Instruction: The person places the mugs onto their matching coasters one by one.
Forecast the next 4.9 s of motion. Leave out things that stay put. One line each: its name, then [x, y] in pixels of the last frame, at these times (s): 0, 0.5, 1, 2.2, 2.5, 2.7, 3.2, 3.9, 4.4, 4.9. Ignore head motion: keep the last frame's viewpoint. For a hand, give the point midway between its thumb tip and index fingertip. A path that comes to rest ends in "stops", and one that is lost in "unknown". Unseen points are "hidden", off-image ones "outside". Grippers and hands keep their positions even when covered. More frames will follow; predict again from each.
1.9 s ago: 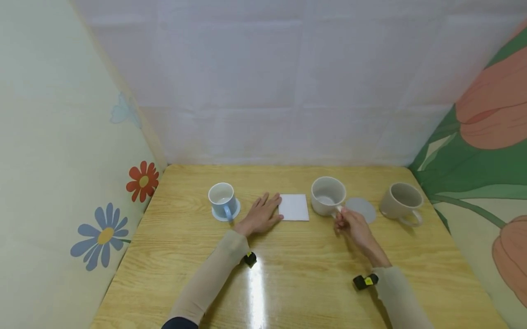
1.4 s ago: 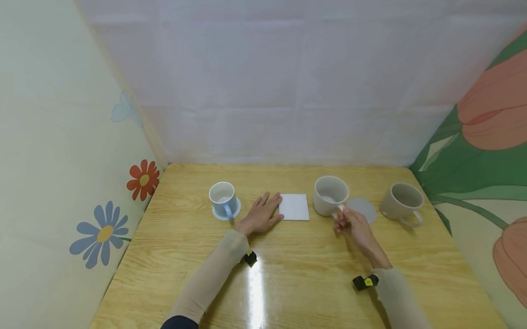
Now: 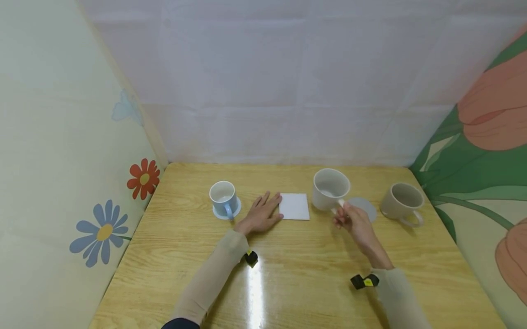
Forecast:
large white mug: [330, 189] [329, 190] [326, 189] [316, 189] [315, 189] [314, 188] [312, 188] [309, 186] [305, 187] [302, 188]
right hand: [348, 211] [347, 210] [345, 210] [336, 210] [335, 210] [334, 210] [332, 209] [329, 207] [325, 207] [323, 207]

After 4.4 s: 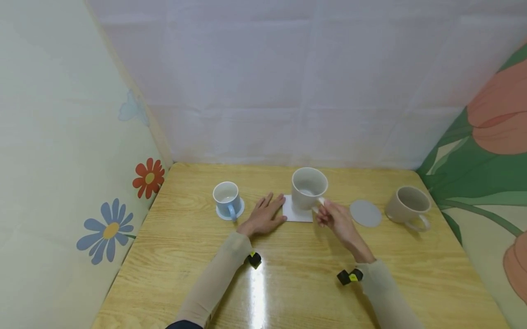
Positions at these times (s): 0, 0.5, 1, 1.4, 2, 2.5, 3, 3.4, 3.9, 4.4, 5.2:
large white mug: [309, 188] [305, 189] [305, 191] [304, 192] [303, 192] [303, 193] stops
right hand: [329, 209] [327, 209] [325, 210] [325, 211] [323, 212] [322, 212] [322, 212] [321, 212] [321, 212] [319, 214] [319, 217]

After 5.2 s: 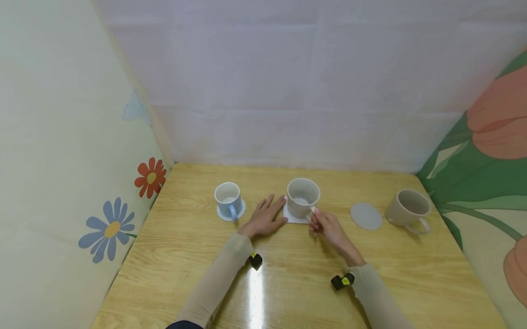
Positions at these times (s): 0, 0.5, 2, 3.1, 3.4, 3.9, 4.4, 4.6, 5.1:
left hand: [290, 209] [290, 212] [288, 199] [302, 195] [308, 195] [321, 197] [336, 196] [342, 196] [350, 197]
right hand: [319, 219] [317, 219] [352, 209] [368, 207] [374, 207] [383, 208] [394, 208] [397, 209] [409, 207]

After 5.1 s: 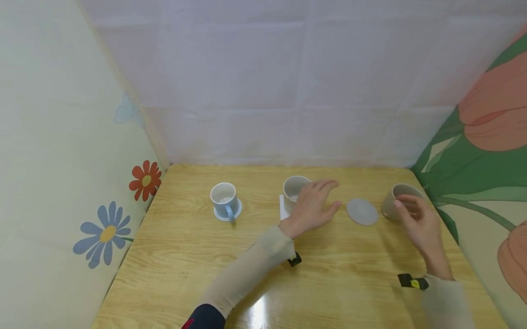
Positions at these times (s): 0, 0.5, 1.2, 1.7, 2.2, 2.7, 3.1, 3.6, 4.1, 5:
left hand: [345, 194] [354, 197] [361, 200] [365, 205] [365, 208] [365, 206] [362, 206] [363, 210] stops
right hand: [404, 202] [418, 205] [430, 208] [435, 214] [427, 217] [425, 219] [423, 218] [419, 217] [419, 218] [425, 220]

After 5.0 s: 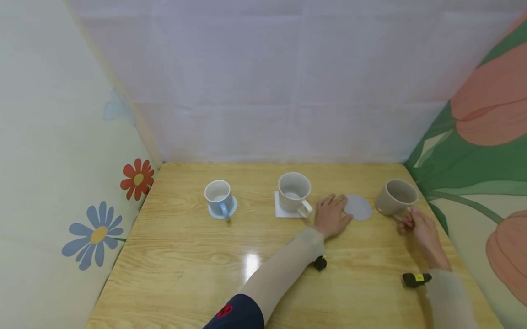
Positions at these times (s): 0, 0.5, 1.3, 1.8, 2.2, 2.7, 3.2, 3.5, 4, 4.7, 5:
taupe mug: [397, 198] [397, 199] [404, 195] [401, 194] [398, 195] [396, 195] [394, 195] [393, 194] [388, 195] [384, 194] [384, 193]
right hand: [418, 215] [419, 217] [428, 215] [424, 213] [422, 213] [422, 215] [420, 214] [419, 214] [416, 214] [410, 213] [407, 212]

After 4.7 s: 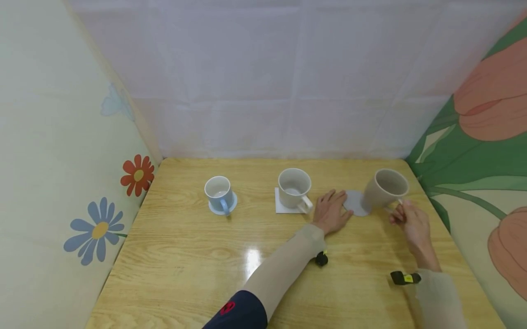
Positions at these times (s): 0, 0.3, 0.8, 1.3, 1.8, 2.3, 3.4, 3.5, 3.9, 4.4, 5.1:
taupe mug: [385, 190] [385, 190] [382, 189] [380, 190] [376, 191] [374, 191] [370, 193] stops
right hand: [411, 209] [408, 208] [403, 209] [398, 210] [393, 211] [391, 211] [387, 212] [387, 212] [385, 212] stops

